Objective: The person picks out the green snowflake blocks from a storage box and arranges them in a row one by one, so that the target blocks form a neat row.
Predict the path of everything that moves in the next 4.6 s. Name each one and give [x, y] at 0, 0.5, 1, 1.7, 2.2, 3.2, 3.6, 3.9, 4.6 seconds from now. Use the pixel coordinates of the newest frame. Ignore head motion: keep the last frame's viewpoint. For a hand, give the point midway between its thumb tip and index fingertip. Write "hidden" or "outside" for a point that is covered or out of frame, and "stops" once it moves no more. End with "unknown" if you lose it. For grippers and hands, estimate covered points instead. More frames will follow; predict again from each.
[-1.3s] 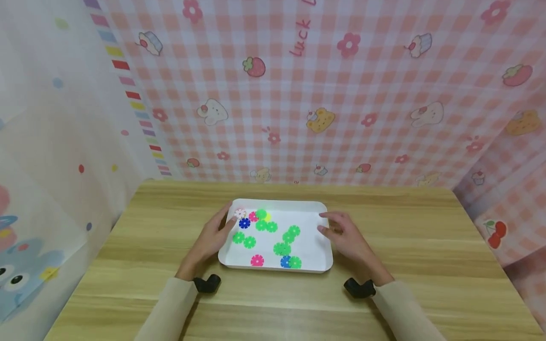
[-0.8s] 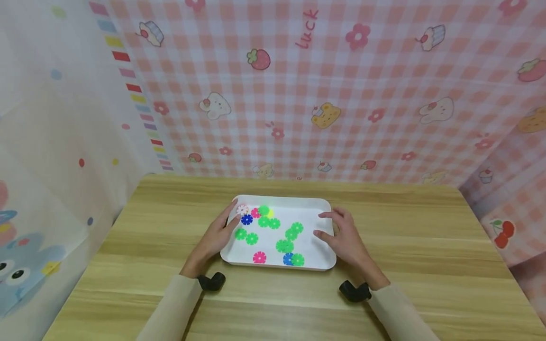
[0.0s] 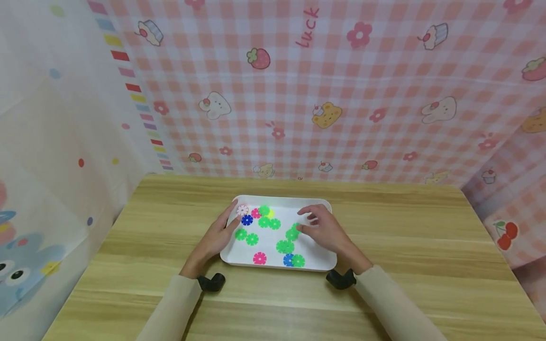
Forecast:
green snowflake block: [297, 228] [297, 228] [298, 228] [299, 228] [298, 230] [334, 226] [348, 242] [348, 249] [349, 253]
right hand: [295, 219] [296, 224] [295, 225] [297, 226] [296, 226] [331, 221] [344, 235] [345, 244] [345, 245]

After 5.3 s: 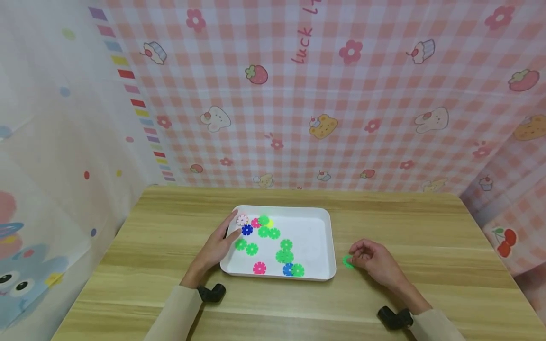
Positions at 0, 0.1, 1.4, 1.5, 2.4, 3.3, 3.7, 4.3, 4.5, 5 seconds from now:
green snowflake block: [288, 257] [288, 257] [288, 257] [288, 257] [288, 256] [291, 254] [313, 242] [358, 249] [364, 255] [364, 260]
right hand: [345, 251] [346, 248] [285, 249] [285, 249] [285, 253] [291, 246] [311, 236] [354, 242] [360, 247] [359, 253]

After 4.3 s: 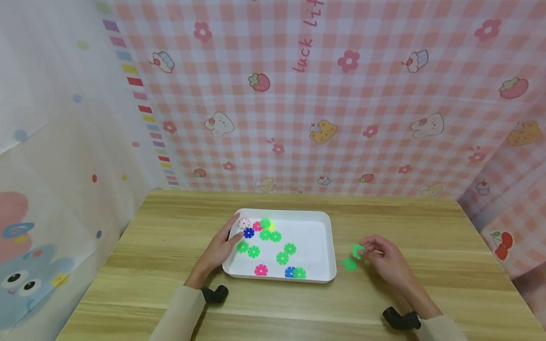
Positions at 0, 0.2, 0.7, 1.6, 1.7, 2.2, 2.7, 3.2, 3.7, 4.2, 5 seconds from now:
green snowflake block: [357, 251] [363, 257] [363, 262] stops
right hand: [354, 244] [360, 249] [359, 256] [359, 256] [359, 255] [345, 241] [318, 233] [292, 239] [288, 245] stops

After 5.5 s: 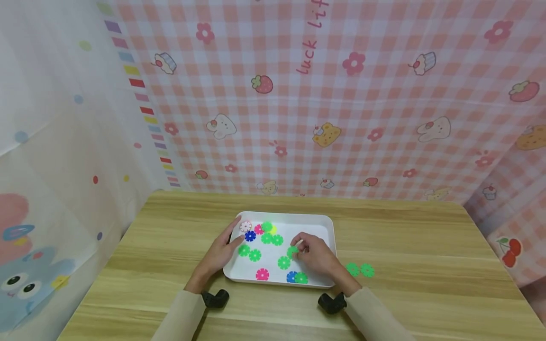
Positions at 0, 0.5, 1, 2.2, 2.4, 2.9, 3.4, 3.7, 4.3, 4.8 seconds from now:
green snowflake block: [293, 251] [298, 245] [314, 239] [383, 267] stops
right hand: [292, 247] [296, 240] [312, 235] [378, 260] [377, 262] [373, 257] [320, 250] [299, 258] [295, 265] [296, 269]

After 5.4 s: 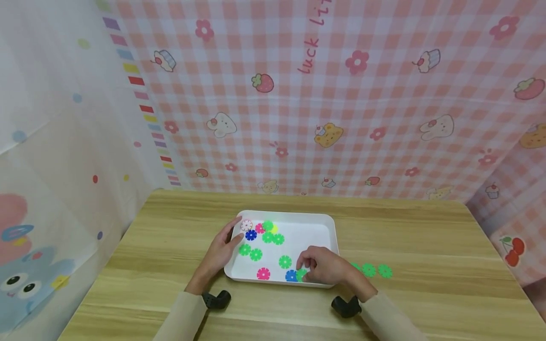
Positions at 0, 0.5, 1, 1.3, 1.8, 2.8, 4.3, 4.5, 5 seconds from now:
green snowflake block: [302, 275] [302, 272] [300, 268] [299, 265] [340, 248] [403, 265] [397, 272] stops
right hand: [300, 270] [299, 266] [298, 263] [298, 257] [338, 242] [397, 257] [389, 258] [378, 247] [327, 236]

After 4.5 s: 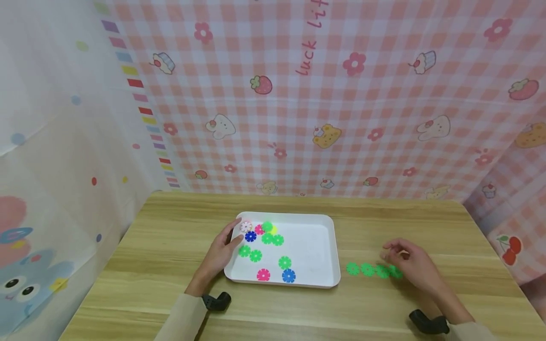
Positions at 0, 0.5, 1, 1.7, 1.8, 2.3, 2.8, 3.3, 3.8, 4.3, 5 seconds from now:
green snowflake block: [285, 262] [285, 262] [285, 262] [285, 262] [285, 262] [286, 262] [288, 259] [292, 253] [317, 243] [359, 245] [396, 257]
right hand: [377, 247] [326, 236] [291, 247] [283, 255] [282, 256] [285, 258] [287, 255] [291, 247] [314, 239] [354, 239] [389, 249]

